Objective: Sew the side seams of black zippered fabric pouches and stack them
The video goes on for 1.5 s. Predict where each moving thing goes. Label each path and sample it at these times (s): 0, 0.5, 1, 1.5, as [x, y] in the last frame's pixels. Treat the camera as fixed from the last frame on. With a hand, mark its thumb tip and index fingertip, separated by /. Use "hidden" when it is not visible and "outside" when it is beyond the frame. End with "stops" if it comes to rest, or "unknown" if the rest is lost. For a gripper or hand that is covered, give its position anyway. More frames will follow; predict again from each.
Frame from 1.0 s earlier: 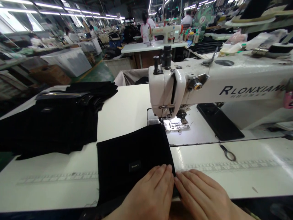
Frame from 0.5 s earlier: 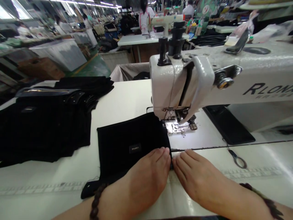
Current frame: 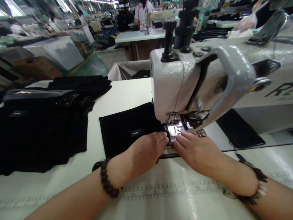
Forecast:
black zippered fabric pouch: [133, 136] [133, 135] [132, 128] [133, 126]
left hand: [161, 148]/[168, 141] [160, 148]/[167, 139] [159, 148]/[166, 138] [157, 140]/[165, 132]
right hand: [177, 146]/[178, 148] [184, 150]/[195, 157] [172, 149]/[171, 139] [171, 142]/[170, 132]

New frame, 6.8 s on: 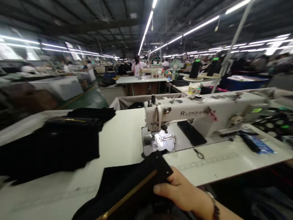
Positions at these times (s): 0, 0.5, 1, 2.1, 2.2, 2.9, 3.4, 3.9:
black zippered fabric pouch: [130, 193] [137, 214] [128, 211] [132, 182] [133, 182] [132, 184] [133, 183] [134, 179]
right hand: [151, 190]/[141, 190] outside/[155, 194] [158, 193]/[152, 189] [150, 163]/[155, 170] [150, 163]/[156, 170] [149, 164]/[157, 171] [149, 160]/[159, 168] [154, 160]/[150, 161]

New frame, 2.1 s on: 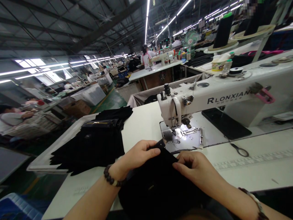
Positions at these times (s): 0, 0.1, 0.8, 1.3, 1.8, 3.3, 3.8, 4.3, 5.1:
black zippered fabric pouch: [158, 183] [159, 184] [158, 186] [160, 185] [160, 179] [162, 155] [161, 154] [161, 154] [156, 153]
right hand: [175, 163]/[183, 171] [175, 163]/[184, 172] [174, 165]/[185, 174] [174, 161]/[188, 169] [180, 159]/[175, 161] [182, 147]/[181, 150] [182, 149]/[180, 151] stops

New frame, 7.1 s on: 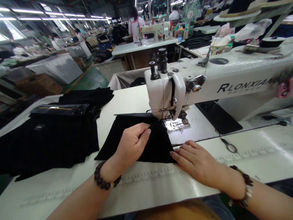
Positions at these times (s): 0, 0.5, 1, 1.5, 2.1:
left hand: [150, 130]/[155, 129] [157, 145]/[163, 141] [160, 162]/[168, 156] [161, 152]/[167, 149] [166, 164]/[171, 161]
right hand: [178, 161]/[171, 154] [181, 167]/[169, 159] [182, 168]/[173, 166] [183, 174]/[171, 169] [182, 173]/[174, 171]

